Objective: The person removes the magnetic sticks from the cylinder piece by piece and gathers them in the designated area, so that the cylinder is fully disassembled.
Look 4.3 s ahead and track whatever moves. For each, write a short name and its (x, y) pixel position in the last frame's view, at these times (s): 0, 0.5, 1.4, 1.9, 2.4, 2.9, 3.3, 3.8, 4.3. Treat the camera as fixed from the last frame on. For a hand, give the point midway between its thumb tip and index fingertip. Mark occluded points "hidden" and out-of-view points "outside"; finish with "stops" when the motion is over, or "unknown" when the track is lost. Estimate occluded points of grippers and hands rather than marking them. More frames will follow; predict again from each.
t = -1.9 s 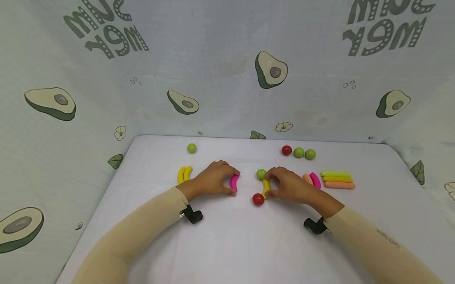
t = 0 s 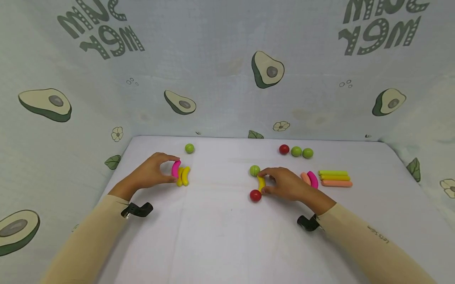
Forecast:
red magnetic ball: (255, 196) (255, 196) (255, 196) (255, 196) (255, 196) (253, 194) (253, 194) (249, 191) (235, 173)
left hand: (185, 171) (180, 175) (194, 171) (234, 191) (256, 195) (263, 196) (263, 197) (259, 193) (245, 175)

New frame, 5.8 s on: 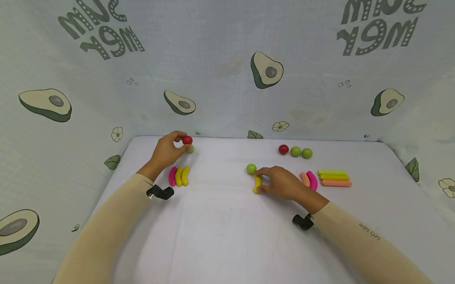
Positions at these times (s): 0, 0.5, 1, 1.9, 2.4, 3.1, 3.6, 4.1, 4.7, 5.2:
red magnetic ball: (187, 140) (179, 143) (178, 147) stops
green magnetic ball: (251, 169) (251, 169) (251, 169) (251, 169) (251, 169) (251, 169) (251, 169) (250, 169) (237, 154) (216, 143)
left hand: (195, 141) (186, 143) (185, 148) (186, 140) (211, 143) (254, 167) (260, 170) (259, 171) (245, 155) (225, 143)

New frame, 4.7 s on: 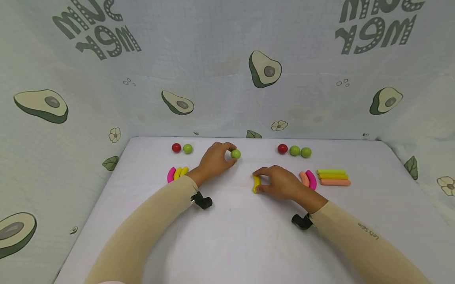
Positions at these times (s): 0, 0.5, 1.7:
green magnetic ball: (235, 154) (215, 143) (202, 145)
left hand: (244, 155) (223, 143) (209, 144)

